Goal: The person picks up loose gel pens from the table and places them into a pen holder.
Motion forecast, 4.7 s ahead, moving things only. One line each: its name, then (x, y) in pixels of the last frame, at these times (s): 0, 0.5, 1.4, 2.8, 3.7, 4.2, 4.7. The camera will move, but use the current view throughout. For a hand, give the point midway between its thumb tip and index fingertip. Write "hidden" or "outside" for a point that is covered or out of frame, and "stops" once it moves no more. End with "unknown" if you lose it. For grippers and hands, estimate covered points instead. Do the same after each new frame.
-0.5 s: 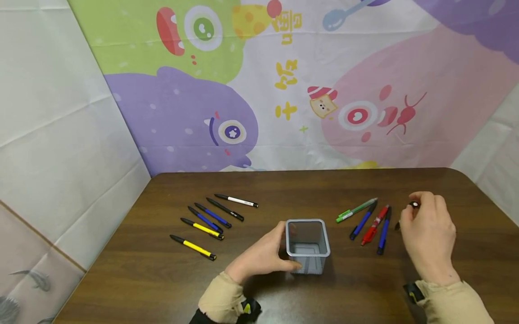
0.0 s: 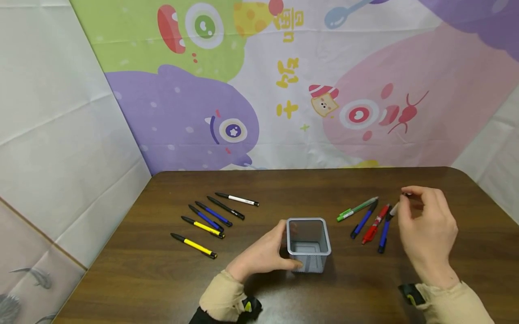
white pen with black tip: (395, 208) (383, 207) (348, 216) (310, 232) (298, 236) (296, 235) (295, 233)
right hand: (397, 191) (391, 190) (371, 201) (311, 202) (292, 209) stops

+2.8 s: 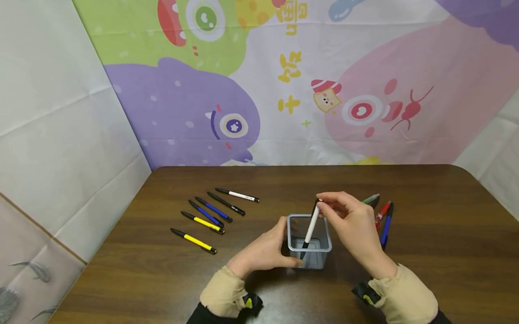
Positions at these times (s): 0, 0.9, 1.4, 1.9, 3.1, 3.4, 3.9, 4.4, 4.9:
white pen with black tip: (311, 229) (299, 233) (296, 232) stops
right hand: (313, 199) (293, 206) (291, 204) (291, 204) (332, 187) (349, 189) (358, 197) (368, 206) (377, 225)

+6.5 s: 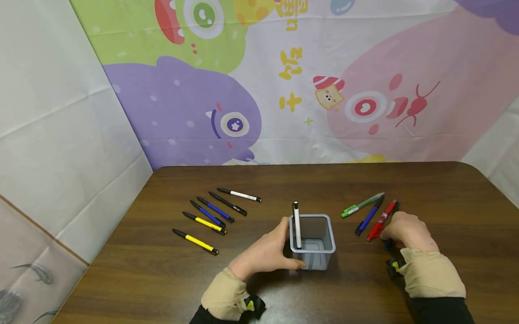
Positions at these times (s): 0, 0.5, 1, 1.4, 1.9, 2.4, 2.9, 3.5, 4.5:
blue pen with black tip: (394, 216) (395, 216) (399, 214) (401, 210) (404, 205) (404, 198) (405, 190) (392, 194) (361, 195)
right hand: (380, 234) (383, 233) (391, 223) (394, 217) (402, 204) (402, 197) (403, 185) (394, 175) (370, 166)

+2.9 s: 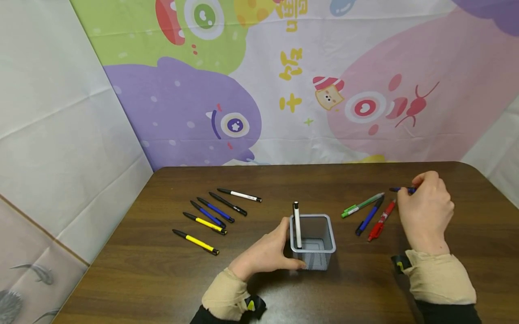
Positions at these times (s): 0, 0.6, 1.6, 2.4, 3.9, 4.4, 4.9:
blue pen with black tip: (405, 190) (392, 194) (361, 194) (326, 211) (305, 231) stops
right hand: (402, 185) (394, 175) (370, 166) (330, 183) (297, 206) stops

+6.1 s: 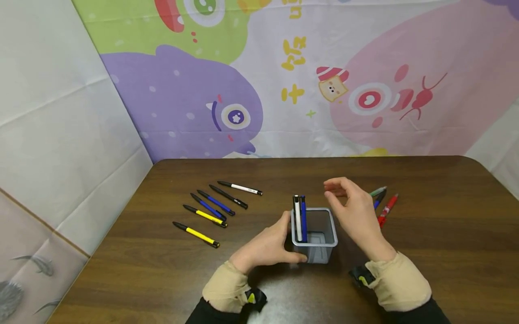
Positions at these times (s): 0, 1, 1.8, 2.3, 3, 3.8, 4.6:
red gel pen: (385, 212) (385, 212) (385, 212) (384, 213) (385, 209) (388, 205) (396, 198)
right hand: (320, 188) (370, 201) (372, 222) (370, 221) (369, 224) (381, 213) (387, 205)

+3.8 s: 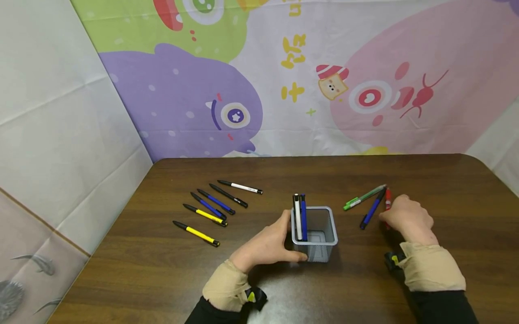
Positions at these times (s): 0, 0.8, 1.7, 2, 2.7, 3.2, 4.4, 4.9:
red gel pen: (388, 204) (396, 197) (398, 195) (394, 198) (392, 194) (385, 192) (360, 183) (341, 195)
right hand: (381, 212) (387, 204) (390, 192) (389, 189) (388, 179) (385, 171) (366, 160) (346, 168)

